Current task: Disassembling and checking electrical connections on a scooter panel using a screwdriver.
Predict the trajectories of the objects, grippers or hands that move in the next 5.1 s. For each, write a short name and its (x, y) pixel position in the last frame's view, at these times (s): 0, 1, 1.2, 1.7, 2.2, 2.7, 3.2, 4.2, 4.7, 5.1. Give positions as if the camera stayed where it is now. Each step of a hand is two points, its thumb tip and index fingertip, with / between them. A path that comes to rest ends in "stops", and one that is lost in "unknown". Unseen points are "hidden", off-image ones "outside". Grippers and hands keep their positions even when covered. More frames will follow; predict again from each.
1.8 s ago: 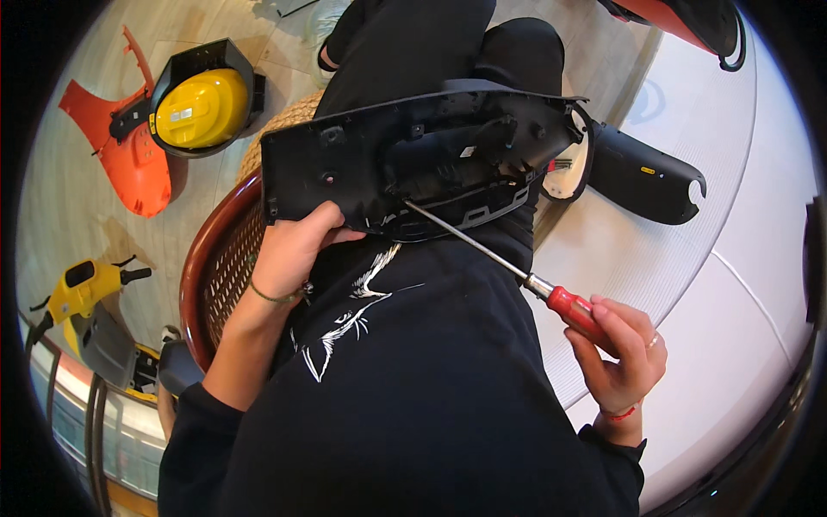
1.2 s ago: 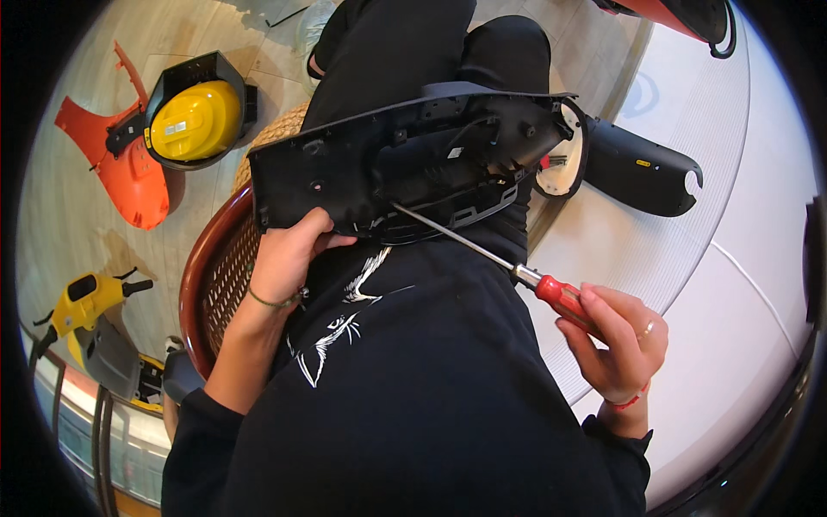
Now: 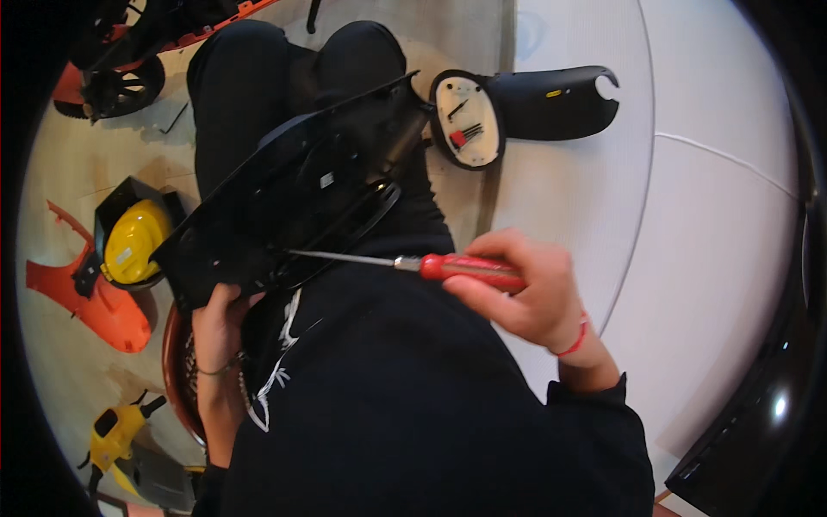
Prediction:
black plastic scooter panel: (300, 194) (209, 163) (188, 173) (112, 249) (113, 226) (141, 237) (176, 218) (201, 249) (309, 154) (309, 154)
red-handled screwdriver: (411, 264) (530, 211) (478, 214) (407, 168) (407, 171) (407, 174) (407, 177) (440, 154) hidden hidden
left hand: (230, 285)/(230, 264) (170, 264)/(177, 247) (169, 263)/(172, 251) (110, 301)/(114, 316) (104, 288)/(118, 310) (137, 267)/(151, 279) (194, 237)/(198, 256) (151, 317)/(163, 316) (337, 182)/(372, 179) (338, 189)/(362, 187)
right hand: (458, 289)/(476, 258) (576, 197)/(559, 186) (507, 181)/(495, 180) (424, 133)/(419, 134) (422, 134)/(418, 139) (425, 131)/(423, 139) (427, 135)/(424, 141) (443, 110)/(438, 116) (401, 179)/(402, 168) (384, 199)/(385, 183)

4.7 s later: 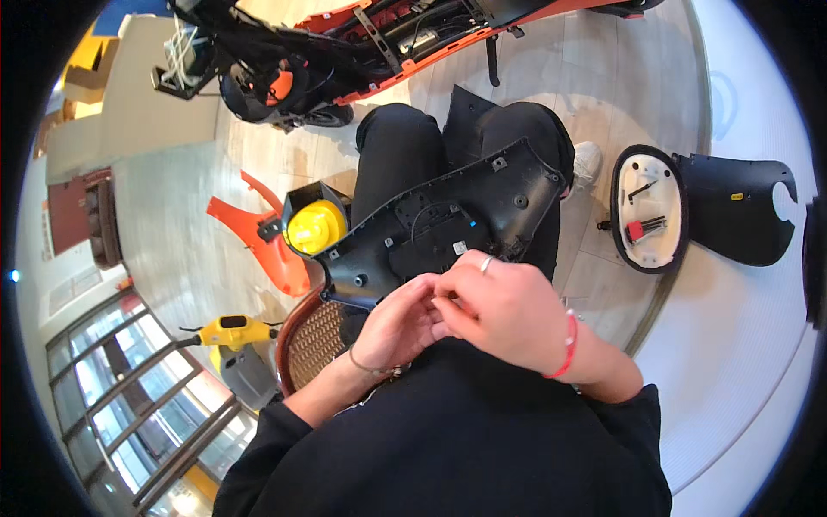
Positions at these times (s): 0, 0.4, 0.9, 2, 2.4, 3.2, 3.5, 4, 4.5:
red-handled screwdriver: hidden hidden hidden (679, 235) (663, 261) hidden hidden hidden hidden
small silver screw: hidden hidden (444, 298) (422, 265) (426, 255) (453, 248) (459, 249) (411, 253) (436, 252)
left hand: (418, 280)/(453, 284) (426, 282)/(451, 285) (434, 292)/(449, 289) (417, 261)/(420, 255) (411, 259)/(415, 253) (446, 243)/(449, 247) (452, 244)/(455, 248) (409, 243)/(412, 248) (432, 244)/(435, 250)
right hand: (448, 304)/(453, 294) (450, 307)/(448, 297) (457, 302)/(449, 290) (688, 239)/(694, 241) (643, 255)/(643, 261) (636, 214)/(645, 206) (620, 206)/(625, 198) (612, 190)/(620, 185) (614, 185)/(614, 186)

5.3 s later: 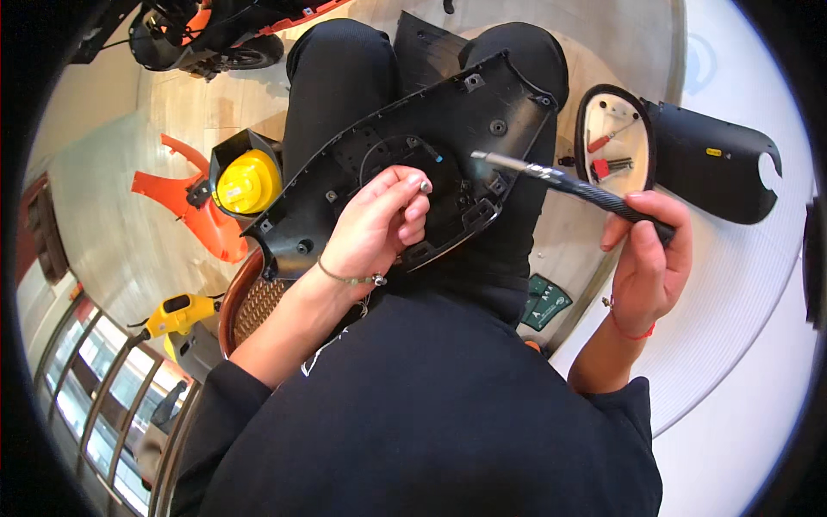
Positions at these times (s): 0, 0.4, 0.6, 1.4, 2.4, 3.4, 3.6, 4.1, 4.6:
black ratchet screwdriver: (579, 189) (447, 251) (430, 253) (377, 235) (343, 225) (291, 217) (252, 230) (195, 251) (216, 239)
small silver screw: (425, 186) (420, 190) (417, 188) (412, 158) (416, 144) (405, 131) (407, 131) (401, 130) (359, 146)
left hand: (413, 177)/(424, 184) (408, 179)/(423, 185) (405, 178)/(420, 184) (402, 152)/(408, 168) (403, 144)/(420, 148) (376, 151)/(415, 135) (373, 150)/(416, 135) (368, 158)/(405, 141) (373, 167)/(391, 144)
right hand: (640, 224)/(633, 192) (550, 251)/(541, 227) (545, 244)/(535, 221) (487, 253)/(469, 235) (488, 212)/(483, 191) (473, 182)/(469, 162) (478, 157)/(465, 139) (447, 132)/(438, 120) (387, 116)/(387, 100)

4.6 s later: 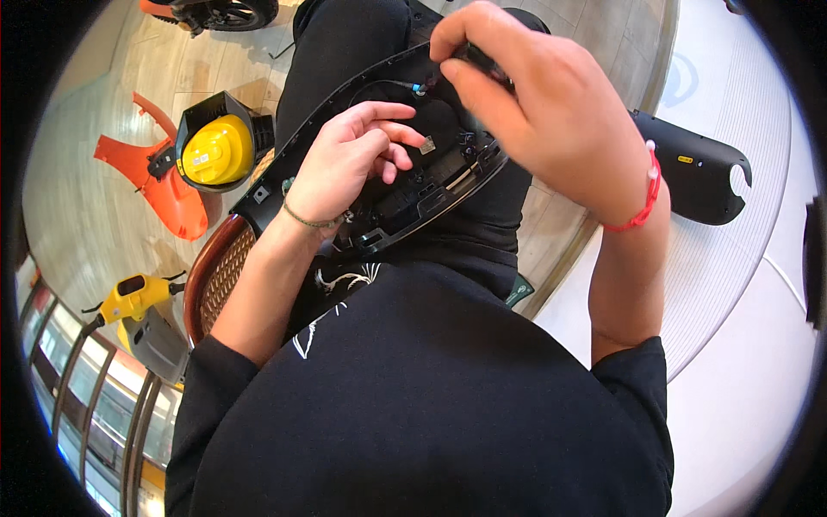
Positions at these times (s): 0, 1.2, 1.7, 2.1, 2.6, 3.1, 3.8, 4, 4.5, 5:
black ratchet screwdriver: (446, 67) (431, 38) (424, 75) (408, 63) (414, 57) (417, 38) (438, 81) (440, 77) (444, 65) (446, 70)
small silver screw: (423, 89) hidden hidden hidden hidden hidden (419, 99) (415, 100) (408, 93) (406, 92)
left hand: (388, 128)/(406, 109) (410, 97)/(403, 88) (411, 101)/(405, 85) (416, 98)/(395, 91) (421, 92)/(396, 95) (422, 97)/(407, 67) (298, 72)/(323, 57) (232, 109)/(247, 94) (239, 111)/(250, 85) (239, 104)/(250, 81)
right hand: (464, 65)/(463, 51) (448, 40)/(421, 31) (423, 2)/outside (460, 59)/(461, 49) (464, 63)/(454, 31) (437, 53)/(430, 15) (444, 25)/(450, 16) (454, 59)/(459, 30) (481, 62)/(471, 27) (481, 90)/(438, 29)

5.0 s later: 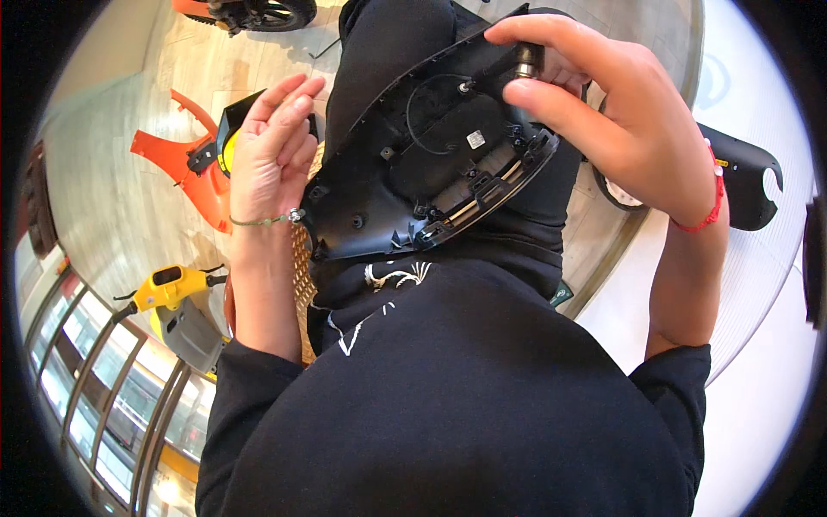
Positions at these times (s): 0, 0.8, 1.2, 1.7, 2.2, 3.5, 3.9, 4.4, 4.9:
black ratchet screwdriver: (501, 69) (501, 61) (493, 67) (502, 79) (488, 65) (494, 77) (496, 77) (492, 67) (475, 58)
left hand: (290, 97)/(301, 76) (266, 95)/(287, 83) (274, 101)/(293, 85) (282, 98)/(303, 83) (285, 105)/(305, 89) (292, 104)/(312, 90) (299, 101)/(319, 87) (308, 105)/(326, 94) (442, 90)/(433, 56)
right hand: (534, 88)/(492, 29) (514, 44)/(519, 10) (518, 58)/(508, 39) (502, 38)/(520, 23) (527, 43)/(533, 17) (513, 59)/(517, 41) (506, 80)/(515, 66) (510, 41)/(501, 40) (488, 87)/(518, 94)

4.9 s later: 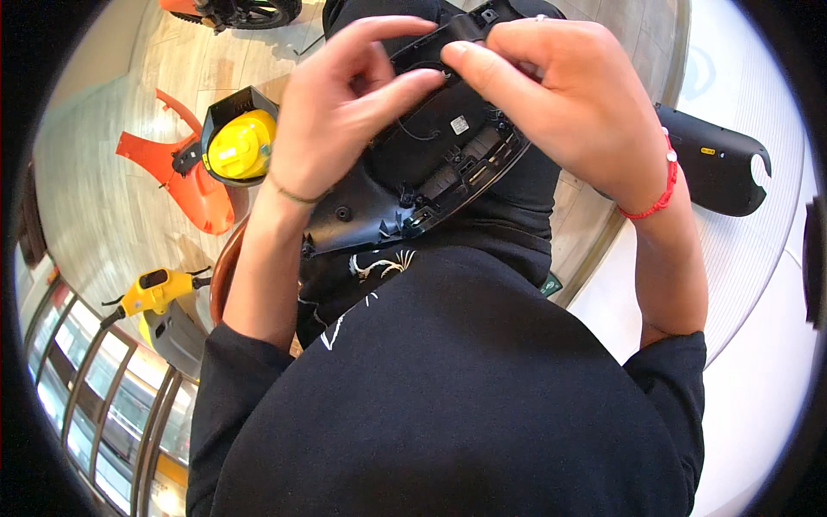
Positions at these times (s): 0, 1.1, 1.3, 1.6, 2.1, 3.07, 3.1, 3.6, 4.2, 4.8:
black plastic scooter panel: (416, 136) (416, 136) (416, 136) (416, 136) (416, 136) (416, 136) (416, 136) (416, 136) (416, 136) (429, 151)
black ratchet screwdriver: (454, 39) (481, 67) (508, 56) (489, 78) (492, 73) (517, 79) (510, 79) (505, 63) (510, 73) (511, 85)
left hand: (422, 74)/(413, 42) (497, 76)/(495, 61) (477, 78)/(470, 56) (503, 98)/(494, 72) (495, 90)/(490, 65) (490, 93)/(477, 72) (491, 91)/(479, 69) (481, 96)/(487, 66) (408, 58)/(424, 52) (340, 156)/(340, 158)
right hand: (468, 66)/(498, 74) (538, 59)/(557, 32) (548, 77)/(559, 45) (534, 77)/(568, 57) (540, 67)/(565, 56) (544, 47)/(541, 17) (548, 41)/(538, 5) (544, 90)/(508, 31) (553, 77)/(547, 32) (559, 85)/(534, 42)

